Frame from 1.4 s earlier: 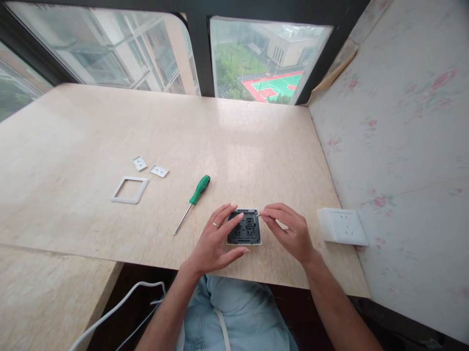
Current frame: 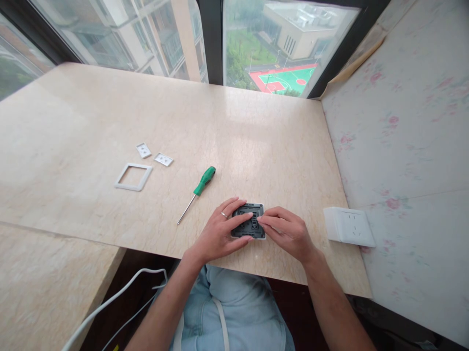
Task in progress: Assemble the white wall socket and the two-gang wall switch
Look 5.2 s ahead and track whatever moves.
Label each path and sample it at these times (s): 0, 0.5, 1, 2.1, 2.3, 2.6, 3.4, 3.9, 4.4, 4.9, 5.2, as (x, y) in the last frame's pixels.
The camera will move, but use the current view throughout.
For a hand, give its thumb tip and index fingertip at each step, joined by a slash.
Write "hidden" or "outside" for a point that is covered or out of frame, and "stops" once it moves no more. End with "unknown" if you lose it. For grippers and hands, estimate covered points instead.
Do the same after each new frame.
left hand: (249, 237)/(255, 215) (249, 237)/(255, 216) (249, 237)/(254, 216) (249, 237)/(253, 216) (251, 238)/(253, 210) (252, 240)/(248, 203) (252, 240)/(247, 202) (252, 241)/(248, 203) (252, 245)/(248, 204) (250, 248)/(246, 211) (251, 247)/(246, 215)
right hand: (264, 222)/(255, 223) (263, 222)/(255, 222) (266, 222)/(257, 221) (272, 217)/(267, 220) (267, 220)/(263, 222) (263, 222)/(259, 226) (266, 219)/(262, 223) (265, 217)/(261, 221) (256, 201)/(253, 205) (196, 176)/(212, 168) (191, 180)/(201, 173)

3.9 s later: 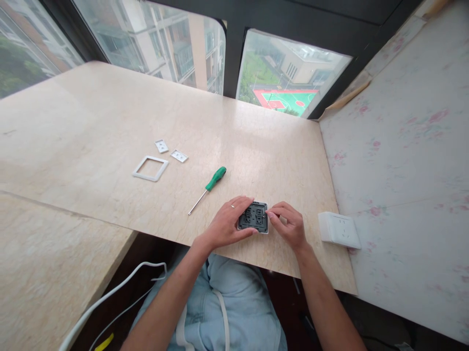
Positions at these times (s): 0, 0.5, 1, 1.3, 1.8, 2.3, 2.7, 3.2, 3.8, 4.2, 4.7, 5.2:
green-handled screwdriver: (209, 188) (209, 188) (209, 188) (210, 189) (232, 153) (290, 200) (305, 206) (304, 204) (297, 204) (298, 204) (297, 212) (286, 215)
left hand: (258, 232)/(256, 199) (257, 235)/(257, 199) (256, 238)/(253, 206) (256, 237)/(253, 210) (256, 235)/(254, 201) (254, 231)/(251, 197) (255, 230)/(253, 198) stops
right hand: (270, 212)/(266, 216) (265, 196)/(261, 200) (210, 172)/(223, 168) (204, 176)/(213, 171) (247, 137)/(249, 135) (302, 195)/(312, 172) (305, 205)/(316, 187) (302, 205)/(313, 189) (288, 211)/(307, 193) (297, 209)/(322, 175) (295, 212)/(316, 186) (300, 214)/(297, 189)

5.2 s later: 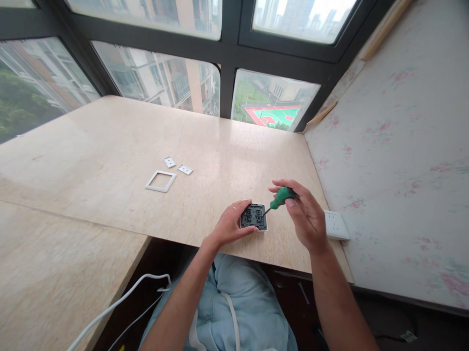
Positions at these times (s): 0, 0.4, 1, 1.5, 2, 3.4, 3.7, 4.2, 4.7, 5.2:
green-handled screwdriver: (276, 203) (277, 202) (281, 203) stops
right hand: (286, 201)/(281, 183) (273, 194)/(280, 182) (294, 203)/(286, 182) (301, 197)/(291, 192) (282, 199)/(284, 191) (278, 202)/(286, 190) (301, 198)/(288, 190) (286, 197)/(288, 186) (284, 199)/(288, 186) (284, 204)/(289, 184)

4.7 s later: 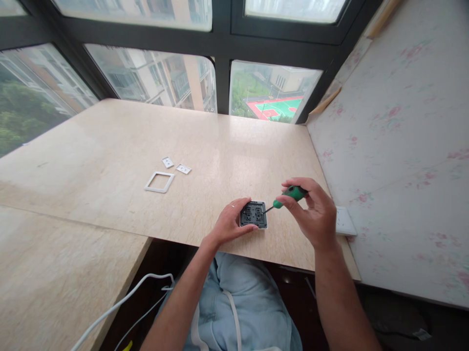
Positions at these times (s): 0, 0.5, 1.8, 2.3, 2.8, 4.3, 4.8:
right hand: (280, 197)/(284, 183) (281, 202)/(285, 181) (290, 198)/(285, 180) (284, 196)/(288, 179) (287, 201)/(288, 182) (290, 201)/(289, 180) (284, 196)/(285, 178)

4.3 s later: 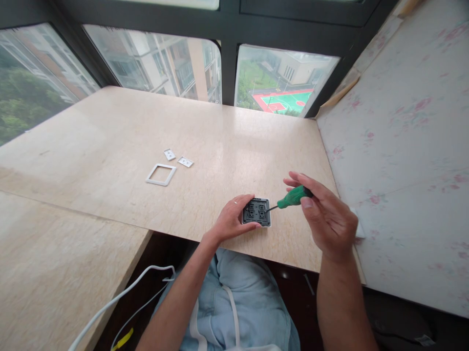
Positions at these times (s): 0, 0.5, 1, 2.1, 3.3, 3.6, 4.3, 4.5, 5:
green-handled screwdriver: (286, 202) (284, 199) (283, 199) (286, 201) (279, 212) (261, 204) (234, 187) (234, 184) (237, 183)
right hand: (300, 201)/(301, 179) (293, 195)/(296, 176) (300, 196)/(295, 176) (287, 201)/(304, 186) (282, 212)/(297, 192) (262, 203)/(272, 183) (258, 198)/(254, 194) (256, 208)/(251, 202) (254, 213)/(250, 204)

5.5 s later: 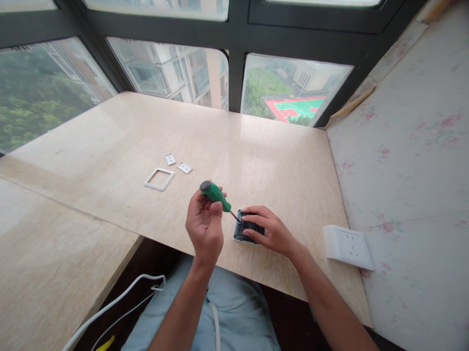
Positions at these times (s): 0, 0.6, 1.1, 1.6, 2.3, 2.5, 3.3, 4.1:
green-handled screwdriver: (220, 200) (228, 199) (233, 199) (240, 203) (245, 200) (252, 203) (236, 205) (246, 207)
left hand: (222, 199)/(213, 187) (226, 202)/(219, 180) (241, 205)/(232, 192) (228, 201)/(248, 189) (236, 190)/(255, 192) (244, 201)/(254, 193) (220, 195)/(243, 198) (241, 203)/(251, 206)
right hand: (245, 231)/(240, 220) (246, 229)/(240, 220) (247, 228)/(240, 220) (247, 229)/(241, 220) (247, 229)/(241, 221) (247, 229)/(241, 223) (243, 246)/(239, 221) (243, 244)/(240, 221)

